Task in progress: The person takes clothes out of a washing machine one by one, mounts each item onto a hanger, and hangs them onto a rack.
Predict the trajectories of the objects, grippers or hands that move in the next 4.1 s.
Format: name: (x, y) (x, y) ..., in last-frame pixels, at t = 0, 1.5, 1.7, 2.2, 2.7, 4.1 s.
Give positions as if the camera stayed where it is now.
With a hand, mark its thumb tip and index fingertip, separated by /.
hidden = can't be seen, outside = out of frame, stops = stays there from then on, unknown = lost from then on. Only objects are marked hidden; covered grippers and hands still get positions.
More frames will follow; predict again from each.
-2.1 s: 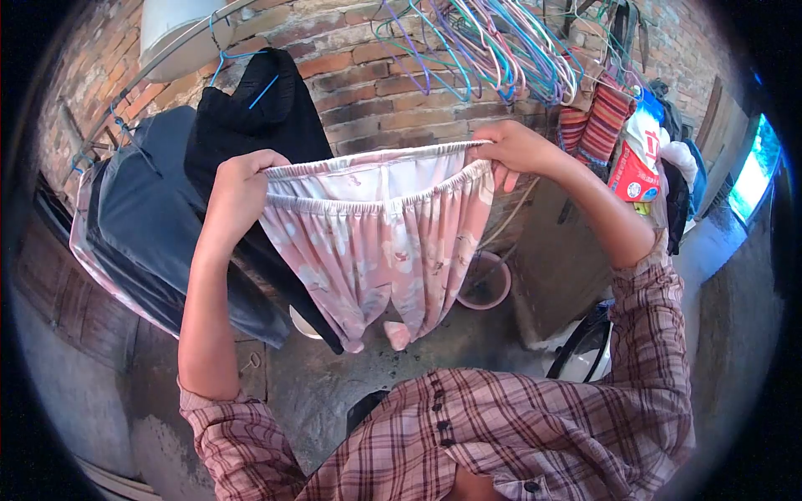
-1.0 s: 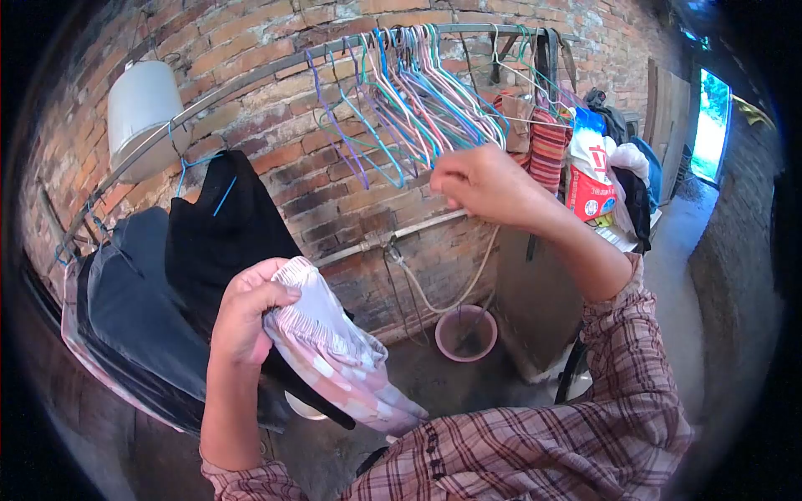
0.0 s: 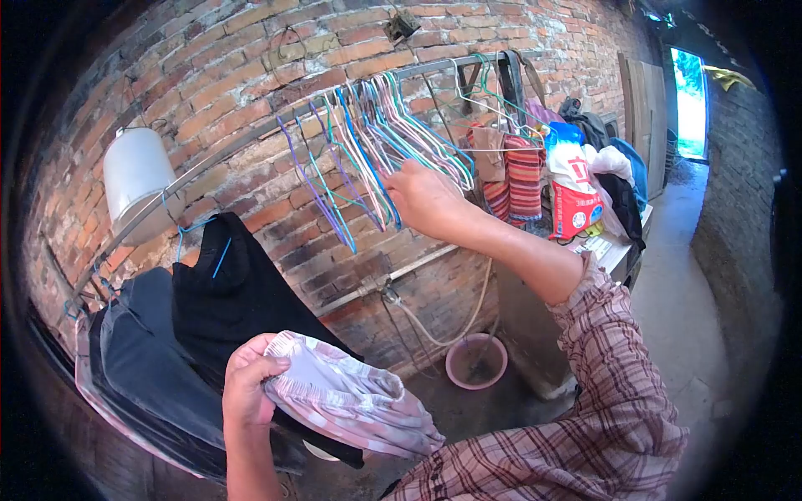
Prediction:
thick blue plastic hanger: (380, 169) (451, 255) (455, 266) (474, 249) (450, 265) (457, 303)
bunch of colorful wire hangers: (395, 144) (403, 160) stops
left hand: (281, 366)/(290, 345) (288, 360)/(295, 343) (286, 351)/(293, 337) (288, 349)/(295, 334) (289, 358)/(296, 342) (296, 350)/(305, 336)
right hand: (395, 193)/(393, 187) (469, 341)/(479, 333) (489, 339)/(494, 327) (508, 316)/(513, 310) (476, 316)/(482, 324) (515, 321)/(481, 311)

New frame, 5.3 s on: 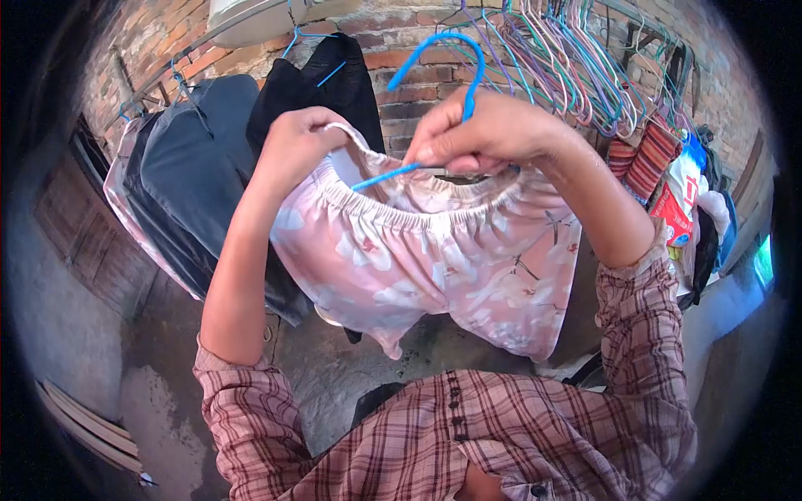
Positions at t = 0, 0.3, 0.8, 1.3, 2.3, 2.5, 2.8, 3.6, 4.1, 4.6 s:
pink floral pants: (426, 263) (426, 265) (413, 313) (427, 338) (450, 325) (451, 323) (449, 318) (452, 316) (456, 315) (457, 309)
thick blue plastic hanger: (451, 157) (444, 130) (423, 249) (441, 287) (472, 278) (475, 271) (478, 252) (484, 237) (467, 245) (469, 238)
left hand: (344, 139)/(348, 135) (352, 146)/(364, 140) (395, 256)/(398, 237) (443, 280)/(452, 271) (432, 259)/(446, 248) (439, 221)/(451, 213) (432, 169)/(438, 170) (439, 159)/(444, 192) (471, 158)/(475, 184) (456, 150)/(469, 158)
right hand: (426, 162)/(423, 172) (419, 122)/(410, 135) (414, 253)/(415, 257) (443, 287)/(441, 290) (480, 274)/(478, 278) (480, 268)/(476, 273) (469, 250)/(474, 259) (466, 234)/(471, 244) (454, 248)/(465, 254) (460, 241)/(465, 247)

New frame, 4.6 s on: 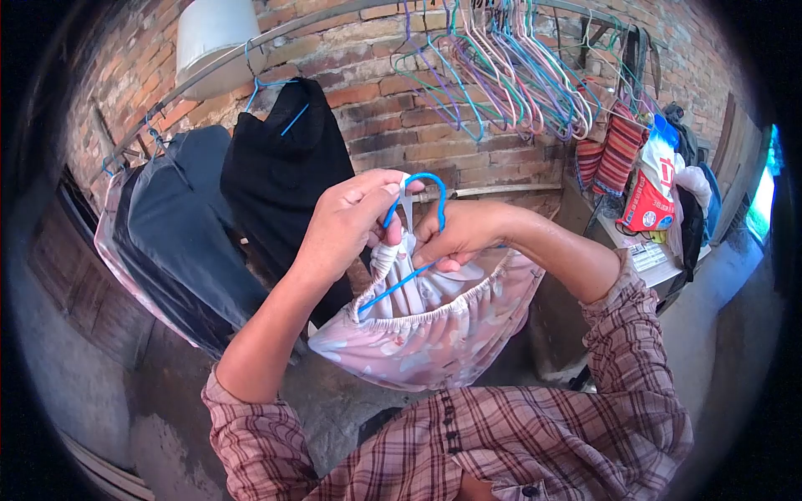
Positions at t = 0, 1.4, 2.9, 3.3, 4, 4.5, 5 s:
pink floral pants: (426, 332) (408, 339) (450, 263) (403, 211) (336, 212) stops
thick blue plastic hanger: (424, 266) (394, 250) (346, 126) (303, 37) (299, 83) stops
bunch of colorful wire hangers: (516, 78) (516, 78) (516, 78) (516, 78) (516, 78) (545, 60) (583, 67)
black pants on a blue hanger: (283, 173) (283, 173) (283, 173) (269, 188) (256, 185) (254, 150) (254, 150)
left hand: (395, 189)/(411, 192) (387, 191)/(388, 197) (228, 163)/(214, 160) (226, 164)/(221, 178) (208, 185)/(196, 179) (259, 216)/(245, 193) (380, 280)/(369, 257)
right hand: (418, 269)/(425, 274) (394, 271)/(399, 269) (479, 130)/(426, 151) (299, 44)/(306, 58) (350, 85)/(348, 47) (503, 67)/(489, 33) (562, 69)/(553, 45)

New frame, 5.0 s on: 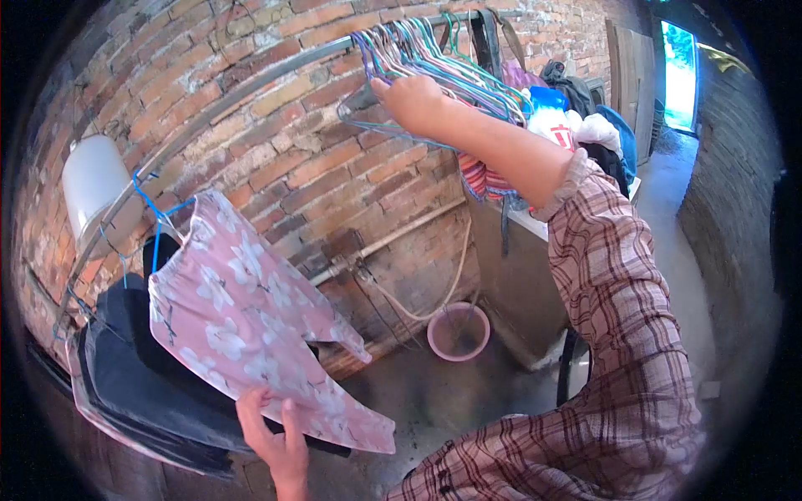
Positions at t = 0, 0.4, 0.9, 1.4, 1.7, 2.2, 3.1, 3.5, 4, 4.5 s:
navy checked pants: hidden (594, 311) (594, 311) (595, 301) (636, 289) (661, 315) (639, 334) (598, 310) (511, 328) (410, 350)
bunch of colorful wire hangers: (432, 81) (428, 102) (443, 96) stops
left hand: (285, 406)/(266, 393) (432, 400)/(429, 384) (524, 410)/(526, 395) (614, 395)/(609, 387) (633, 348)/(627, 357) (642, 301)/(646, 313) (668, 301)/(658, 305) (592, 261)/(581, 266) (507, 319)/(472, 270) (391, 343)/(376, 286)
right hand: (397, 105)/(380, 84) (497, 166)/(498, 156) (621, 351)/(623, 339) (599, 320)/(601, 314) (647, 314)/(647, 311) (686, 331)/(687, 324) (631, 278)/(628, 275) (672, 282)/(673, 275) (644, 249)/(647, 251) (567, 346)/(538, 326)

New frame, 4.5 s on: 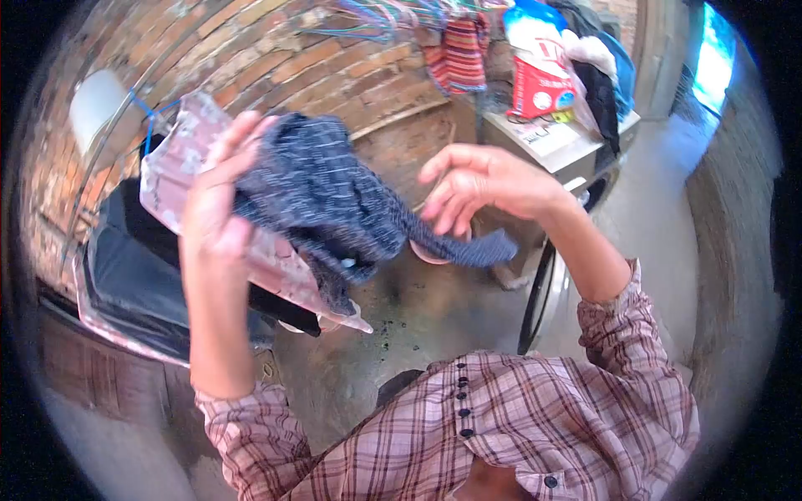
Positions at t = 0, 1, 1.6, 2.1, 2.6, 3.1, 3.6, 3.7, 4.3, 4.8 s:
navy checked pants: (326, 200) (313, 174) (318, 207) (384, 192) (409, 202) (382, 183) (316, 184) (305, 183) (281, 192) (272, 196)
left hand: (249, 146)/(256, 113) (284, 207)/(280, 181) (240, 191)/(251, 170) (337, 167)/(337, 154) (326, 159)/(338, 124) (336, 142)/(335, 133) (287, 116)/(291, 114) (285, 113)/(290, 114) (275, 113)/(281, 115) (255, 116)/(270, 108)
right hand: (444, 194)/(430, 178) (320, 55)/(318, 44) (371, 87)/(379, 73) (319, 57)/(316, 56) (424, 74)/(415, 63) (426, 90)/(421, 85) (376, 125)/(379, 119) (360, 128)/(363, 114) (306, 109)/(314, 105) outside

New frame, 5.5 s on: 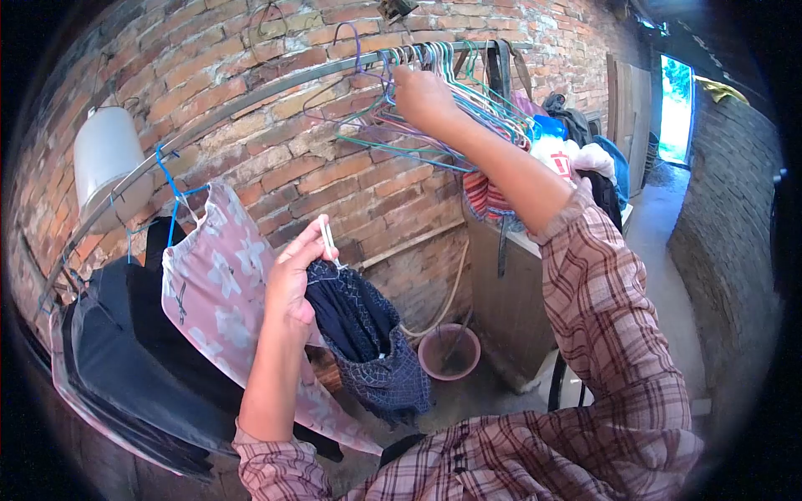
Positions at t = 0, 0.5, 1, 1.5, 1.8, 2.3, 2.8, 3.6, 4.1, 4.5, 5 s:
navy checked pants: (366, 341) (349, 334) (362, 333) (387, 336) (404, 331) (420, 325) (422, 325) (435, 344) stops
thin purple wire hanger: (366, 98) (434, 240) (403, 226) (381, 311) (410, 281) (444, 274) (457, 283) (422, 275) (420, 274) (422, 271) (418, 278)
left hand: (321, 240)/(325, 223) (295, 224)/(304, 210) (315, 234)/(326, 215) (327, 241)/(337, 216) (319, 244)/(323, 219) (309, 239)/(308, 222) (319, 240)/(318, 223) (371, 229)/(373, 204) (382, 229)/(381, 204) (383, 232)/(382, 207) (394, 227)/(400, 207)
right hand: (401, 93)/(404, 87) (450, 198)/(446, 196) (491, 195)/(470, 207) (427, 277)/(420, 288) (454, 267)/(452, 275) (460, 269)/(466, 275) (458, 287)/(464, 290) (412, 259)/(423, 274) (411, 257)/(420, 271) (412, 258)/(421, 272) (407, 267)/(417, 280)

